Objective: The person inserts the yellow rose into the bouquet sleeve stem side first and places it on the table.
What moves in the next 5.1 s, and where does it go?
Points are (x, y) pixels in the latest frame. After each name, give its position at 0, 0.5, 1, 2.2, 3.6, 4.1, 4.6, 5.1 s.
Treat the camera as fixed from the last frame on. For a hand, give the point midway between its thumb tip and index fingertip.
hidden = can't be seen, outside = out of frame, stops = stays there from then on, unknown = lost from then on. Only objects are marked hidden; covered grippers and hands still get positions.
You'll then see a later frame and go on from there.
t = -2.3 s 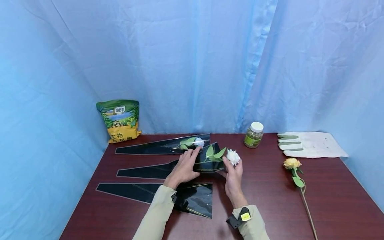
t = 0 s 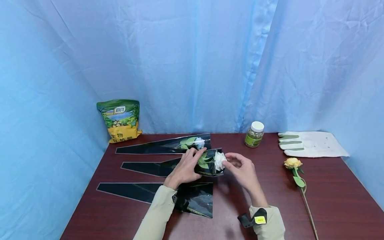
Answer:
white rose: (218, 161) (215, 162) (208, 162) (201, 162) stops
black bouquet sleeve: (170, 167) (170, 167) (170, 166) (162, 165) stops
left hand: (207, 160) (206, 159) (205, 159) (198, 160) (195, 159) (189, 157) (189, 173) (196, 200)
right hand: (227, 158) (229, 157) (222, 159) (214, 171) (216, 162) (220, 170) (217, 191) (212, 199)

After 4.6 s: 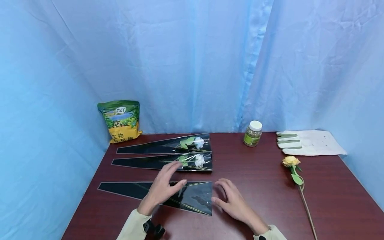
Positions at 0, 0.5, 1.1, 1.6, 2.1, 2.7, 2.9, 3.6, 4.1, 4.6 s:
black bouquet sleeve: (147, 191) (147, 191) (154, 192) stops
left hand: (188, 171) (195, 198) (196, 203) unknown
right hand: (216, 190) (211, 197) (211, 192) (210, 182) (221, 175) (218, 172) (215, 172) (211, 177) (205, 178) (208, 179)

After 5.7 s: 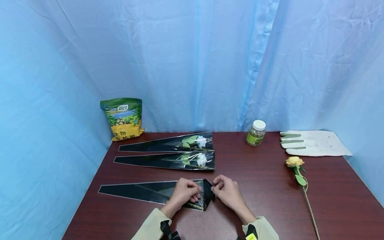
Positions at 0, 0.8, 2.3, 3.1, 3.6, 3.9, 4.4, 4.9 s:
yellow rose: (302, 183) (302, 183) (302, 183) (302, 183) (303, 183) (304, 183) (310, 182) (316, 184)
right hand: (215, 185) (223, 185) (315, 189) (305, 201) (306, 200) (305, 197) (299, 190) (305, 189)

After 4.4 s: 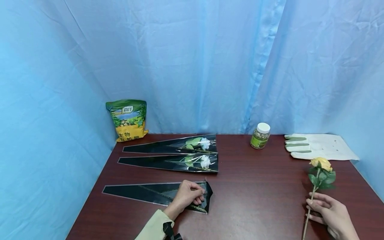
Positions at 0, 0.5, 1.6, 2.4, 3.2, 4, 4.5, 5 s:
yellow rose: (316, 187) (322, 188) (328, 194) (319, 183) (281, 178) (265, 181) (263, 183) (259, 184)
right hand: (305, 194) (310, 193) (311, 191) (297, 180) (263, 177) (248, 181) (246, 183) (242, 184)

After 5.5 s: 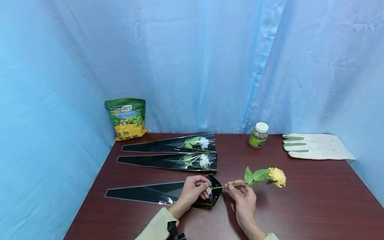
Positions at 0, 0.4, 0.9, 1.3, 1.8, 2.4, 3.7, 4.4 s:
yellow rose: (250, 183) (245, 182) (243, 181) (240, 181) (240, 180) (235, 182) (228, 183) (223, 183)
right hand: (233, 183) (229, 180) (231, 181) (230, 180) (241, 176) (235, 180) (241, 178) (234, 181)

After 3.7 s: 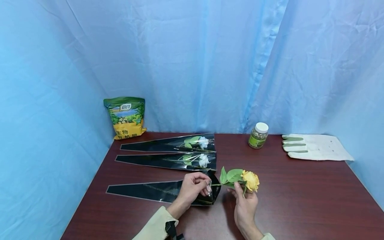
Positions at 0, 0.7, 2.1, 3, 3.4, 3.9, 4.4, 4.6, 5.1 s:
yellow rose: (227, 183) (223, 183) (220, 182) (220, 182) (219, 183) (218, 182) (222, 180) (223, 179) (223, 176)
left hand: (214, 180) (213, 180) (216, 182) (218, 185) (219, 186) (212, 176) (213, 179) (217, 187) (213, 181)
right hand: (240, 178) (234, 181) (228, 183) (224, 183) (224, 183) (226, 181) (230, 179) (231, 179) (232, 176)

